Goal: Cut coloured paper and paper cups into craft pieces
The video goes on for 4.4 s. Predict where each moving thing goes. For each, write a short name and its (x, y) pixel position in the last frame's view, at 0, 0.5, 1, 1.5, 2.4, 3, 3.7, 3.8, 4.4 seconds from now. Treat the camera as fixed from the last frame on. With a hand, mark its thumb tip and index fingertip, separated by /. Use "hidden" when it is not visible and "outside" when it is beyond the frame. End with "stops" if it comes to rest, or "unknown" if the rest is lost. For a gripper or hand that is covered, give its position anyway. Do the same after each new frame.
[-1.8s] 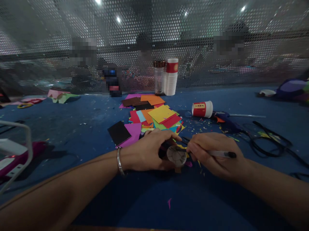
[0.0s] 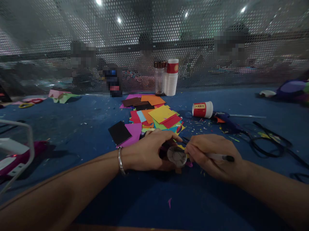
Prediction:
clear pen with black ends: (208, 156) (208, 156) (205, 156) (206, 157) (206, 156) (209, 156) (218, 152) (221, 151) (215, 154)
left hand: (178, 171)/(182, 146) (178, 171)/(182, 147) (178, 172)/(182, 147) (178, 171)/(182, 147) (179, 172)/(182, 147) (178, 171)/(184, 147) (174, 170)/(183, 140) (176, 172)/(183, 140) (182, 176)/(183, 138)
right hand: (189, 145)/(196, 161) (189, 146)/(194, 161) (188, 145)/(191, 160) (188, 147)/(193, 162) (187, 146)/(193, 163) (190, 146)/(199, 163) (197, 141)/(194, 155) (199, 142)/(197, 154) (195, 146)/(202, 161)

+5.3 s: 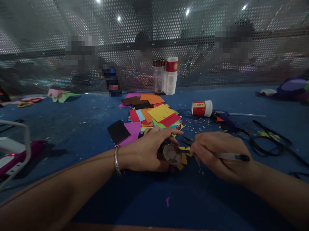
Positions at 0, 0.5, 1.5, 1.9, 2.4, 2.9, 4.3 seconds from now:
clear pen with black ends: (216, 155) (211, 154) (207, 152) (206, 153) (204, 154) (202, 155) (202, 160)
right hand: (195, 146)/(201, 161) (191, 144)/(196, 161) (188, 145)/(191, 159) (187, 146)/(191, 160) (185, 145)/(188, 158) (185, 146)/(188, 159) (183, 149)/(191, 164)

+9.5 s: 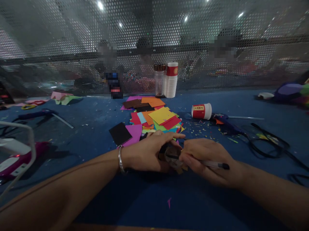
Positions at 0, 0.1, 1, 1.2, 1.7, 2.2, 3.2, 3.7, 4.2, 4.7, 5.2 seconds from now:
right hand: (185, 154)/(192, 170) (186, 154)/(191, 169) (184, 153)/(191, 167) (185, 153)/(191, 167) (184, 152)/(192, 167) (187, 152)/(195, 168) (187, 150)/(195, 165) (187, 149)/(194, 163) (185, 148)/(191, 161) (186, 148)/(193, 162) (188, 149)/(196, 164)

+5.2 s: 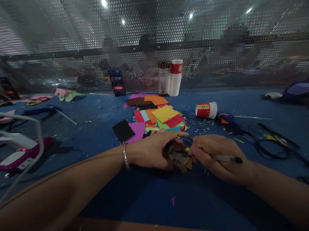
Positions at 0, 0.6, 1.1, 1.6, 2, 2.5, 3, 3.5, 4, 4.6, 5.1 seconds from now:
small paper cup craft with a drawn face: (177, 154) (177, 154) (177, 153) (177, 154) (175, 140) (179, 135) (176, 127) (172, 123) (176, 128) (176, 149) (175, 149)
clear pen with black ends: (212, 157) (209, 156) (209, 157) (208, 156) (242, 148) (209, 133) (212, 125) (179, 200) (215, 145) (215, 139) (207, 138)
left hand: (173, 170)/(189, 136) (173, 170)/(189, 136) (175, 170)/(190, 135) (174, 170)/(189, 135) (172, 153)/(183, 122) (172, 143)/(194, 114) (180, 131)/(175, 122) (174, 128)/(170, 120) (177, 132)/(172, 124) (177, 170)/(182, 142) (178, 164)/(182, 144)
right hand: (194, 147)/(202, 163) (192, 146)/(195, 160) (192, 149)/(196, 162) (190, 147)/(195, 161) (213, 134)/(200, 134) (187, 133)/(190, 131) (194, 128)/(195, 123) outside/(169, 230) (197, 144)/(189, 142) (197, 133)/(197, 149) (191, 134)/(193, 151)

